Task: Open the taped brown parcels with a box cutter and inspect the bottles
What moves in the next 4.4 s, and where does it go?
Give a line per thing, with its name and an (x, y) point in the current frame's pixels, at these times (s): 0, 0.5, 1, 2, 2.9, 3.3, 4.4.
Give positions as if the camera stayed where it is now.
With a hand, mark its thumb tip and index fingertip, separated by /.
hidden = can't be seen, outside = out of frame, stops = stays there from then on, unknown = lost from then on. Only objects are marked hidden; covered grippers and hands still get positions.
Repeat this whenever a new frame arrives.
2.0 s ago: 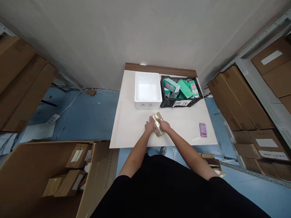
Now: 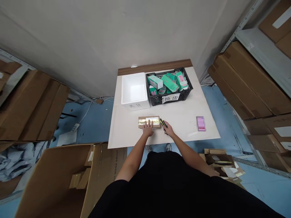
yellow and black box cutter: (163, 124) (162, 123) (166, 128) (152, 114) (161, 121) (161, 125) (179, 126)
left hand: (153, 132)/(152, 121) (153, 132)/(153, 121) (154, 130)/(154, 121) (138, 127)/(144, 122) (152, 130)/(151, 122) stops
right hand: (163, 125)/(163, 121) (163, 126)/(162, 121) (166, 131)/(166, 126) (149, 117)/(157, 112) (159, 122)/(162, 119) (160, 126)/(161, 122) (181, 127)/(184, 126)

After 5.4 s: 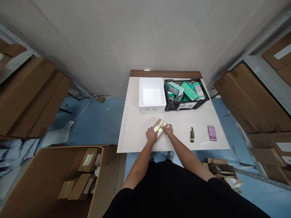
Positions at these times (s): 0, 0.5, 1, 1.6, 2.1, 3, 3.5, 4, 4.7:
taped brown parcel: (159, 128) (158, 131) (159, 130) (159, 132) (159, 130) (159, 132) (160, 131) (159, 132) (160, 134)
left hand: (157, 130)/(152, 128) (153, 127)/(152, 131) (150, 128)/(150, 127) (157, 141)/(156, 140) (157, 143)/(157, 142) (156, 129)/(158, 123) (156, 124)/(158, 118) (156, 128)/(157, 118) (155, 133)/(158, 119)

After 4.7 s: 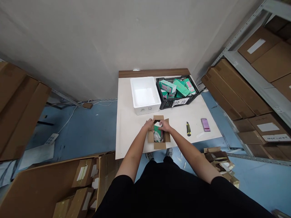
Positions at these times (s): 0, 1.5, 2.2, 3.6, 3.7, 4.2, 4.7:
taped brown parcel: (159, 133) (147, 128) stops
green and white product box: (158, 129) (169, 124) (170, 122) (169, 126) (170, 126) (179, 128) (179, 128)
light blue bottle with steel top: hidden hidden hidden (169, 122) (172, 121) (189, 111) (183, 109)
left hand: (154, 132)/(154, 118) (159, 123)/(159, 116) (166, 118)/(161, 112) (169, 128)/(166, 119) (169, 128)/(166, 119) (185, 116)/(176, 101) (192, 106)/(173, 87)
right hand: (160, 129)/(160, 125) (168, 128)/(169, 121) (170, 126)/(170, 121) (169, 125)/(170, 121) (172, 121)/(174, 117) (189, 105)/(194, 100) (185, 121)/(187, 100)

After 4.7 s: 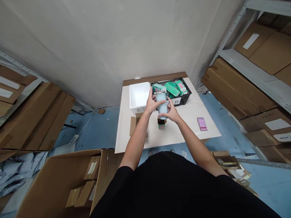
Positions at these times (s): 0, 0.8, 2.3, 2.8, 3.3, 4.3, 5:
green and white product box: (161, 124) (161, 124) (161, 123) (161, 122) (161, 122) (162, 121) (174, 100)
light blue bottle with steel top: (162, 105) (162, 102) (161, 117) (161, 121) hidden hidden hidden
left hand: (164, 101)/(151, 87) (165, 99)/(153, 85) (162, 118)/(162, 110) (158, 119)/(157, 116) (159, 122)/(160, 117) (160, 123)/(159, 117) (173, 100)/(170, 96)
right hand: (160, 115)/(166, 97) (161, 114)/(170, 97) (163, 121)/(165, 124) (163, 121)/(165, 123) (163, 126)/(162, 121) (164, 124)/(165, 120) (176, 99)/(177, 98)

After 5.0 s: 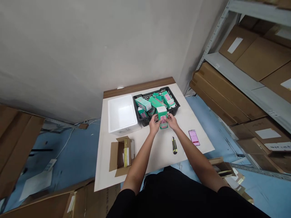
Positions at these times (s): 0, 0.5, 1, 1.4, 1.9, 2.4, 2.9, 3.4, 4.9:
taped brown parcel: (123, 156) (123, 156) (123, 156) (123, 156) (129, 152) (149, 155) (183, 173) outside hidden
green and white product box: (162, 117) (166, 95) (168, 93) stops
right hand: (164, 118)/(165, 115) (171, 95)/(172, 91) (150, 111)/(149, 104) (119, 139)/(116, 132) (134, 168)/(135, 159) (153, 171)/(153, 169) (188, 195)/(186, 194) outside (107, 169)/(102, 162)

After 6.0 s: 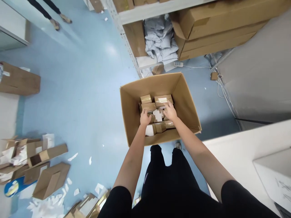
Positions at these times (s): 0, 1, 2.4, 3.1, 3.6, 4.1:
long taped brown parcel: (148, 107) (147, 108) (255, 217) (263, 217) outside outside
left hand: (150, 115)/(148, 109) (143, 113)/(139, 108) (238, 197)/(249, 191) (252, 210)/(260, 199) (243, 214)/(262, 208) outside/(263, 213)
right hand: (164, 110)/(163, 103) (153, 111)/(155, 103) outside outside outside outside

